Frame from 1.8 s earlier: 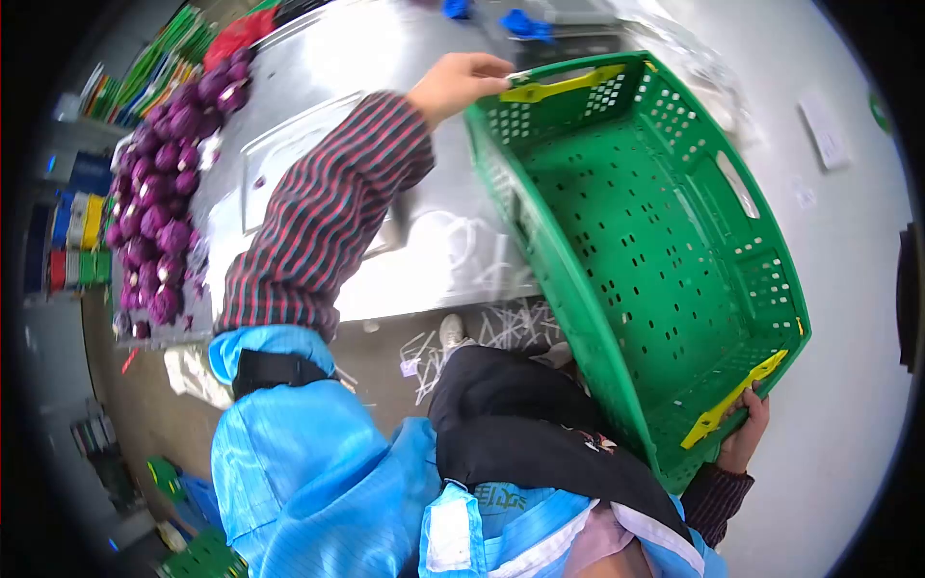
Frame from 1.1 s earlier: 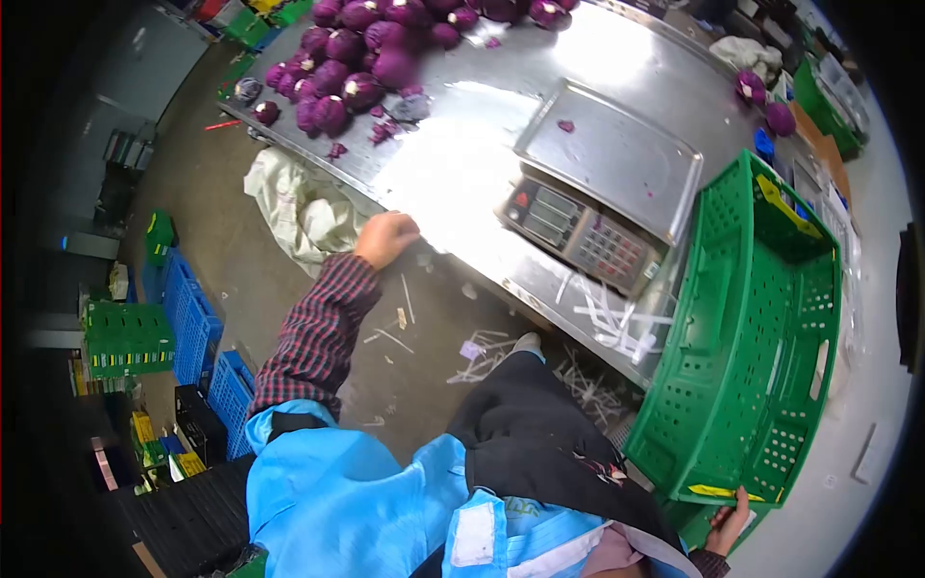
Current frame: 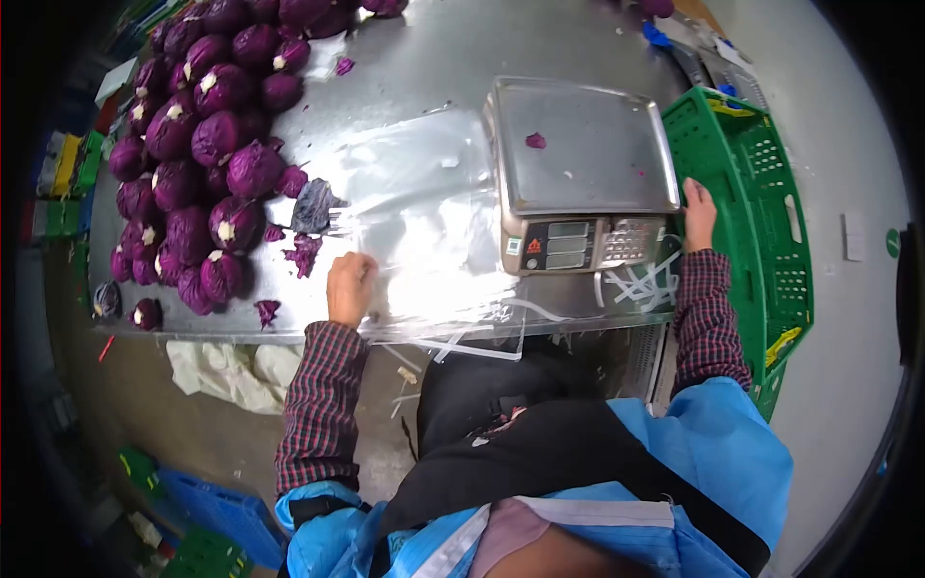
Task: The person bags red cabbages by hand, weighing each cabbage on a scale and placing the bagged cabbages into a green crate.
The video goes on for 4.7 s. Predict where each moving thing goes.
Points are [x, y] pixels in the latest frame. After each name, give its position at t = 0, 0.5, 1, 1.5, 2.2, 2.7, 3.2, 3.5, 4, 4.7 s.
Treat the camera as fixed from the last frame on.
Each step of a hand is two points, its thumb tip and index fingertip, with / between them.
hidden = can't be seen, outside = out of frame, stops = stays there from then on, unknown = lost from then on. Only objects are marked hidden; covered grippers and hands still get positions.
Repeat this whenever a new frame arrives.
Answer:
digital scale with steel tray: [582, 173] [584, 164] [552, 170] [517, 157] stops
small curved knife: hidden hidden hidden hidden [269, 283] [480, 53] [541, 54] stops
clear plastic bag: [426, 246] [428, 232] [405, 241] [368, 263] [402, 255] [359, 255] [367, 281] [315, 297] [201, 254] [171, 231]
left hand: [373, 270]/[373, 261] [394, 245]/[391, 246] [356, 242]/[352, 240] [356, 259]/[354, 253] [375, 250]/[363, 231] [315, 273]/[311, 272] [343, 255]/[340, 264] [283, 279]/[292, 282] [172, 295]/[184, 272] [150, 209]/[154, 203]
right hand: [686, 184]/[684, 182] [683, 171]/[665, 172] [655, 182]/[640, 173] [353, 233]/[339, 223] [260, 293]/[274, 287] [457, 41]/[459, 49] [371, 254]/[338, 251] [309, 250]/[292, 256] [192, 200]/[193, 193] [184, 139]/[185, 142]

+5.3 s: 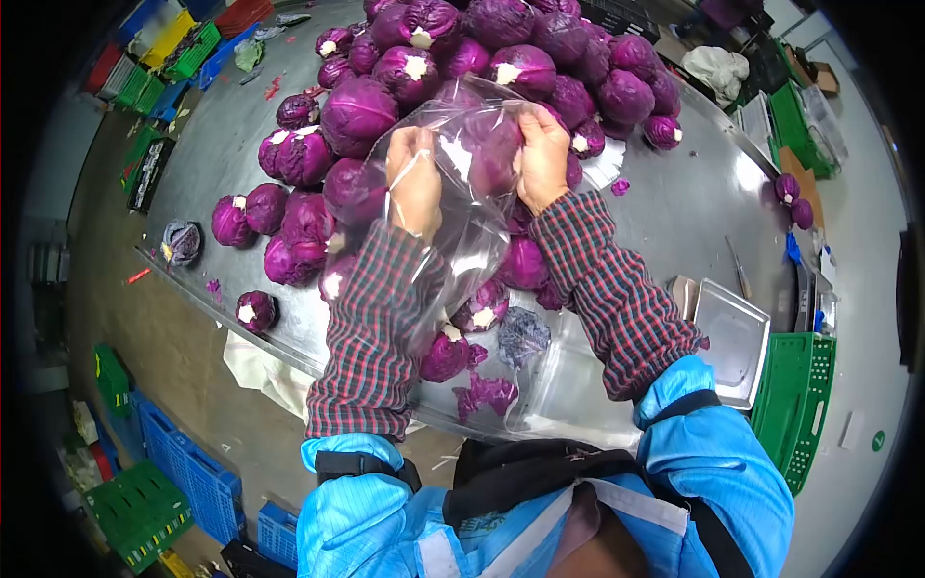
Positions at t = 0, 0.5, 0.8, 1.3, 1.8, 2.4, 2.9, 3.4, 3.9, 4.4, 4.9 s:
clear plastic bag: [448, 195] [598, 405] [619, 465] [639, 468] [645, 465] [653, 474] [652, 467] [649, 452] [632, 446] [612, 407] [596, 397]
red cabbage: [477, 144] [610, 383] [597, 452] [609, 442] [603, 440] [612, 438] [608, 422] [608, 422] [608, 422] [596, 402] [591, 397]
left hand: [425, 130]/[432, 134] [547, 329]/[549, 328] [583, 433]/[580, 436] [619, 450]/[658, 439] [634, 472]/[637, 465] [638, 476]/[640, 481] [642, 474]/[636, 479] [631, 489]/[627, 484] [614, 496]/[603, 491] [587, 480]/[568, 446] [551, 386]/[553, 380]
right hand: [523, 108]/[509, 104] [704, 331]/[680, 326] [683, 485]/[673, 477] [679, 482]/[670, 477] [684, 473]/[679, 461] [643, 486]/[656, 471] [778, 495]/[781, 487] [651, 415]/[651, 387] [620, 435]/[609, 429] [676, 362]/[665, 361] [641, 358]/[631, 362]

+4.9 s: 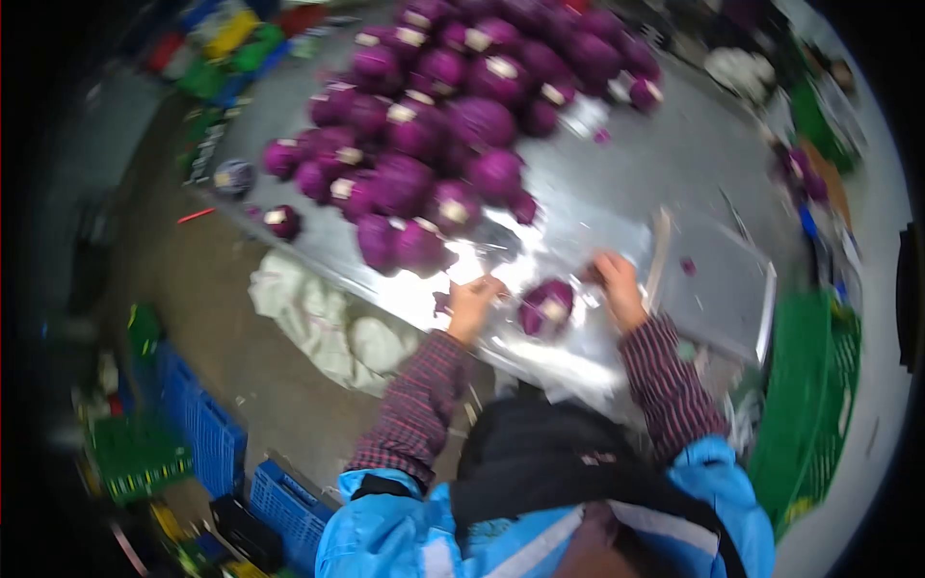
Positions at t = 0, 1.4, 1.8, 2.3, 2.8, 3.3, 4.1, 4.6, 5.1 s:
clear plastic bag: [549, 303] [698, 278] [749, 293] [744, 289] [833, 314] [828, 349] hidden hidden hidden
red cabbage: [546, 308] [697, 281] [749, 296] [747, 293] [832, 319] [827, 351] hidden hidden hidden
clear plastic bag: hidden hidden hidden hidden hidden hidden [590, 327] [523, 297] [495, 167]
left hand: [497, 281]/[502, 279] [684, 265]/[683, 270] [761, 267]/[732, 247] [743, 256]/[716, 238] [831, 313]/[820, 286] [606, 337]/[600, 328] [579, 295]/[576, 298] [483, 278]/[494, 265] [457, 118]/[456, 122]
right hand: [595, 256]/[586, 266] [720, 292]/[720, 249] [771, 287]/[759, 274] [793, 334]/[786, 325] [847, 328]/[834, 308] [838, 354]/[831, 347] [641, 374]/[640, 335] [564, 283]/[549, 260] [539, 124]/[530, 123]

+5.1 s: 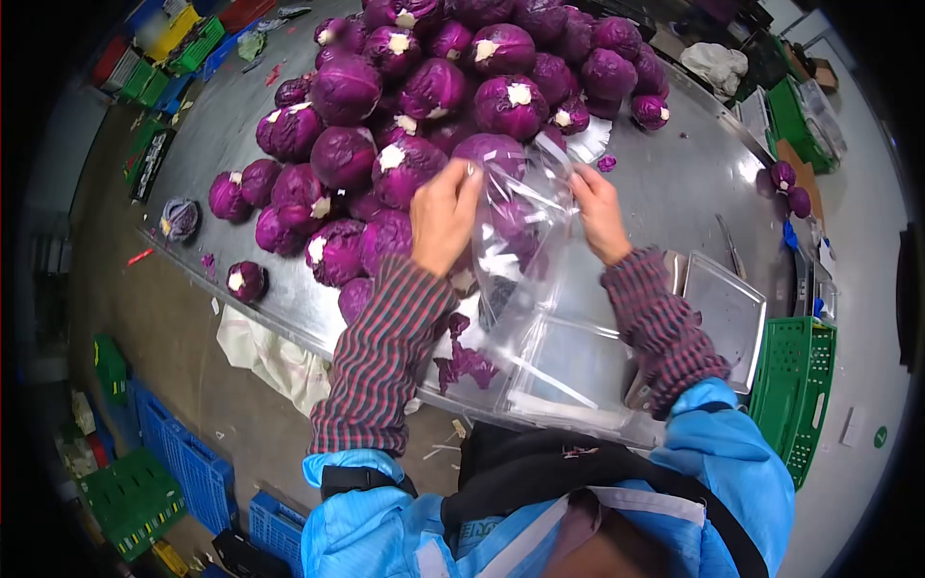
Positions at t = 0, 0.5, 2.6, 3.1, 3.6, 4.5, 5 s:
clear plastic bag: [520, 238] [523, 208] [637, 444] [616, 408] [604, 397] [733, 355] [731, 345]
red cabbage: [488, 162] [515, 178] [632, 439] [622, 416] [605, 414] [732, 358] [727, 343]
left hand: [478, 177]/[474, 179] [501, 150]/[495, 145] [612, 471]/[632, 472] [612, 417]/[603, 411] [619, 430]/[600, 400] [743, 352]/[715, 314] [734, 336]/[709, 300]
right hand: [569, 178]/[556, 171] [536, 157]/[529, 157] [727, 470]/[728, 466] [624, 398]/[610, 387] [632, 349]/[622, 353] [748, 375]/[744, 327] [787, 380]/[784, 354]

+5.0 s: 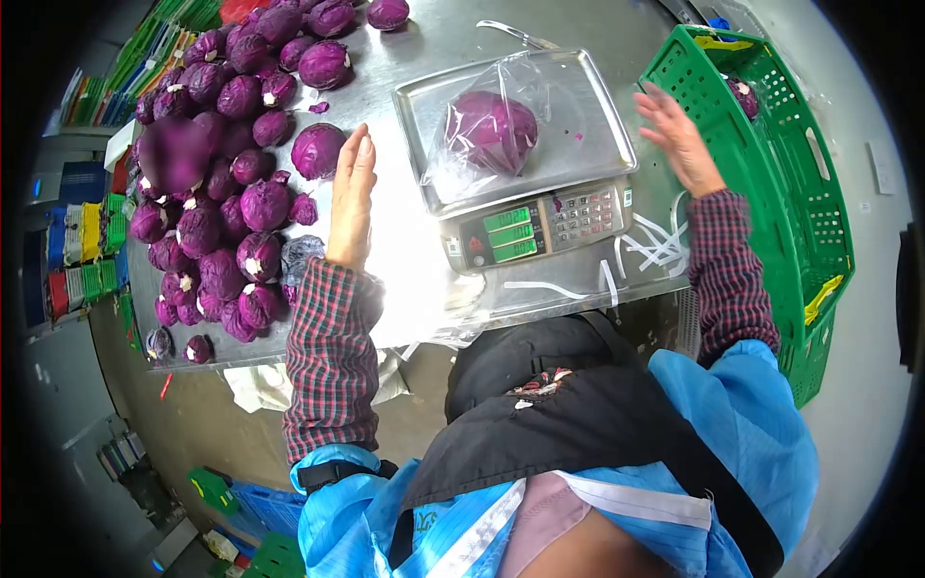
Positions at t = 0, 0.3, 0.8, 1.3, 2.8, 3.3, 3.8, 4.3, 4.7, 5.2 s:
clear plastic bag: [484, 133] [484, 133] [521, 102] [750, 92] hidden hidden hidden [734, 89] stops
red cabbage: [490, 133] [490, 133] [530, 114] [752, 102] hidden hidden hidden [735, 90] stops
clear plastic bag: hidden hidden hidden hidden [361, 274] [289, 275] [377, 259] [295, 350] [419, 255] [418, 80]
red cabbage: [319, 150] [319, 150] [319, 150] [319, 150] [280, 160] [307, 136] [481, 109] [481, 109] [481, 109] [470, 121]
right hand: [656, 110]/[644, 86] [664, 130]/[658, 108] [585, 157]/[545, 84] [774, 107]/[753, 95] [273, 182]/[269, 134] [288, 148]/[302, 112] [379, 226]/[352, 141] [339, 349]/[332, 343] [518, 175]/[498, 187] [511, 105]/[506, 105]

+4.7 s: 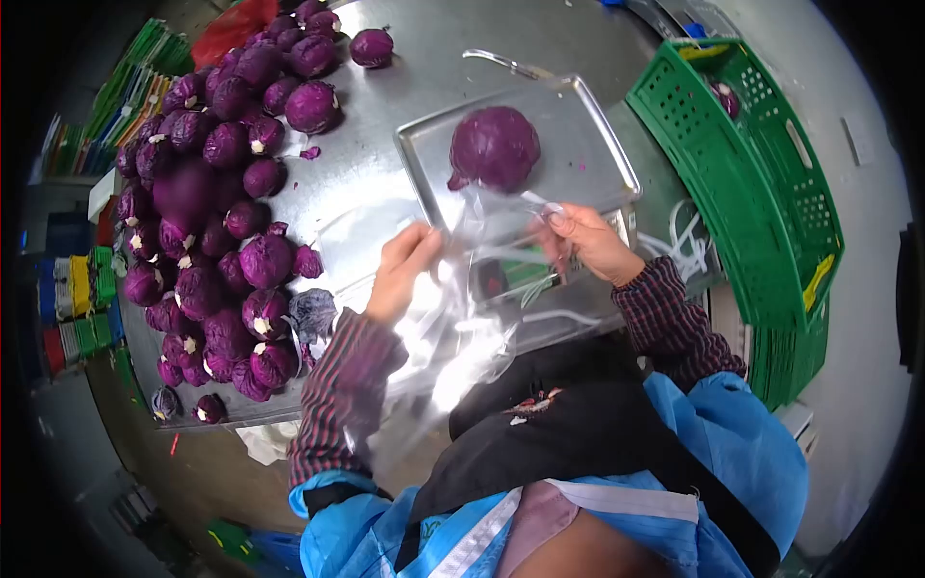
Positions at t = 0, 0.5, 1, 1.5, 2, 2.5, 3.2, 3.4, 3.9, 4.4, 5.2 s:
clear plastic bag: [455, 311] [421, 120] [361, 343] [349, 384] [347, 376] [370, 363] [376, 355] [378, 349] [369, 360] [370, 349] [372, 330]
red cabbage: [494, 149] [477, 160] [358, 339] [341, 353] [350, 343] [359, 334] stops
left hand: [437, 236]/[440, 253] [435, 166]/[440, 165] [329, 341]/[326, 335] [368, 397]/[355, 394] [371, 373]/[346, 387] [398, 372]/[373, 377] [389, 358]/[371, 373] [396, 361]/[373, 373] [390, 374]/[372, 380] [385, 364]/[370, 372] [382, 359]/[326, 348]
right hand: [546, 218]/[526, 232] [518, 139]/[512, 140] [442, 335]/[413, 338] [403, 396]/[386, 381] [361, 409]/[349, 384] [357, 385]/[361, 357] [383, 380]/[390, 358] [390, 377]/[390, 359] [416, 362]/[425, 343] [382, 391]/[376, 375] [440, 268]/[417, 228]

